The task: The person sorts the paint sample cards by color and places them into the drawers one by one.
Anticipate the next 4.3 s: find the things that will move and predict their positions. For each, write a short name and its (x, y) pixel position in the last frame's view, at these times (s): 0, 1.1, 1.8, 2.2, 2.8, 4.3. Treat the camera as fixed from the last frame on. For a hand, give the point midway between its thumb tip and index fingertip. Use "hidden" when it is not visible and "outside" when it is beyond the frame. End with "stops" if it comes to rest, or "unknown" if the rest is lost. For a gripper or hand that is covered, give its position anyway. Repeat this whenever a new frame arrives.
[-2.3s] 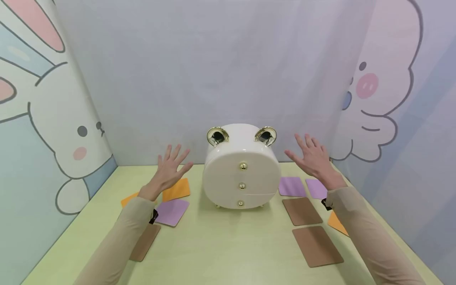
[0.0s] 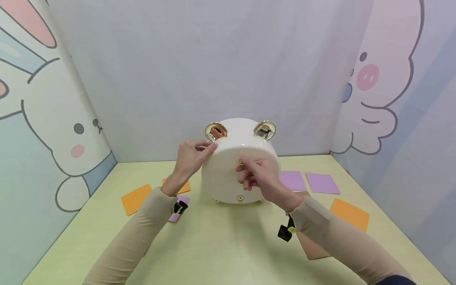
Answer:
white arched top drawer with gold knob: (242, 159) (243, 168) (245, 173) stops
brown paint sample card: (312, 246) (312, 246) (312, 246) (312, 246) (312, 246) (310, 235)
right hand: (238, 166) (242, 181) (244, 190) (244, 194) (257, 196) (314, 240)

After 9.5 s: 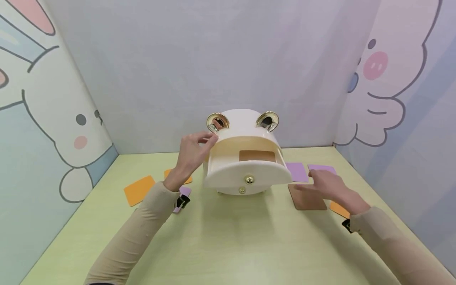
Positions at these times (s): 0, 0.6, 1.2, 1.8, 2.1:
brown paint sample card: (307, 198) (304, 193) (307, 188) (307, 163) (303, 152)
right hand: (306, 187) (306, 207) (313, 199) (314, 170) (309, 158)

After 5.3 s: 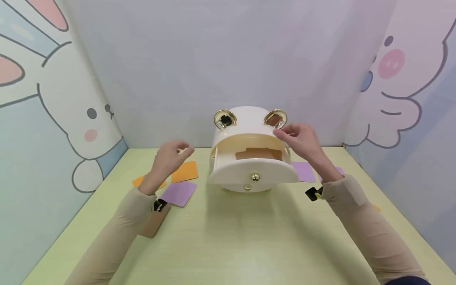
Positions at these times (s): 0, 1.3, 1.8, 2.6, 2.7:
brown paint sample card: (154, 223) (154, 219) (158, 193) (194, 155) (199, 152)
left hand: (190, 149) (154, 210) (160, 190) (196, 157) (201, 155)

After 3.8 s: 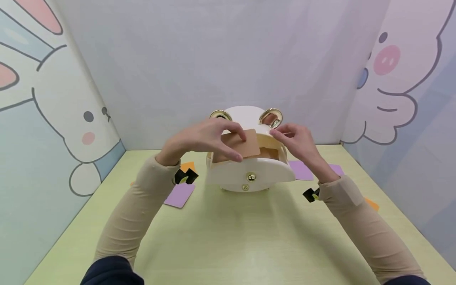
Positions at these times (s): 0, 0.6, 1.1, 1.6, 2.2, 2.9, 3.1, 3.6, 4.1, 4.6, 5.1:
white arched top drawer with gold knob: (251, 165) (251, 165) (251, 165) (251, 165) (252, 164) (251, 160) (250, 158) (249, 154) (249, 150) (248, 147) (247, 146)
left hand: (244, 152) (246, 155) (256, 177) (259, 188) (261, 180) (259, 175) (258, 172) (257, 165) (255, 158) (255, 154) (254, 152)

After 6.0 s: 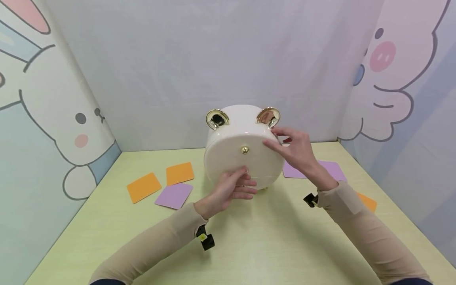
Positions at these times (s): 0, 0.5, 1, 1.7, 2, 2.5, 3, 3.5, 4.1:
white rectangular middle drawer with gold knob: (243, 167) (244, 168) (244, 171) (245, 176) (246, 179) (247, 185) stops
left hand: (250, 175) (250, 171) (250, 176) (251, 187) (253, 194) (254, 204) (256, 208) (253, 214) (177, 191)

